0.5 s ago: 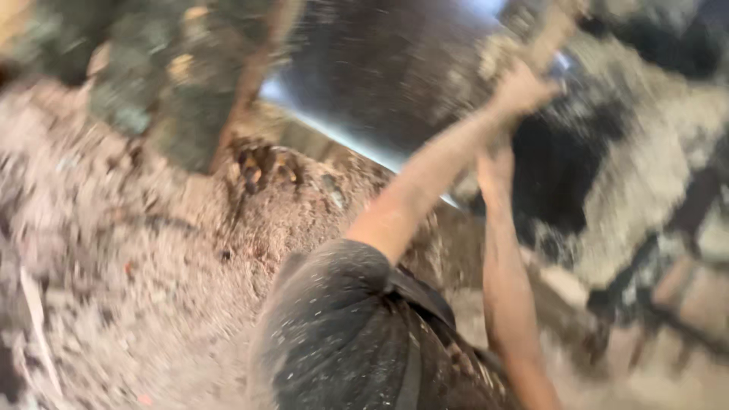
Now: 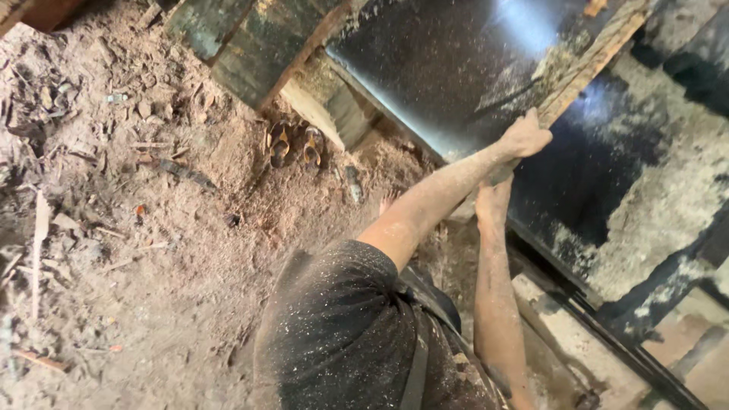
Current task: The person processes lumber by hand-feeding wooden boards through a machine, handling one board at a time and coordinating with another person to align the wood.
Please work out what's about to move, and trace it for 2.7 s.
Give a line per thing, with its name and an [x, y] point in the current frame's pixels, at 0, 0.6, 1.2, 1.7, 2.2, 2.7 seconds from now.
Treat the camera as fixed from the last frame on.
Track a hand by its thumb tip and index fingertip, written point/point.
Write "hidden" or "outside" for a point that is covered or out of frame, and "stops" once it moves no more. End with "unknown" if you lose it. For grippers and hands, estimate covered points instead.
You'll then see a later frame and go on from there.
long narrow wooden board: [587, 66] [505, 155] [462, 206] [434, 239] [402, 276] [371, 318]
left hand: [545, 133]/[530, 111] [496, 178]/[490, 145] [461, 231]/[461, 189] [434, 262]/[433, 215] [403, 294]/[406, 249] [370, 342]/[374, 294]
right hand: [481, 170]/[500, 159] [433, 227]/[456, 210] [399, 271]/[414, 255] [369, 303]/[388, 285] [335, 346]/[365, 318] [317, 376]/[318, 366]

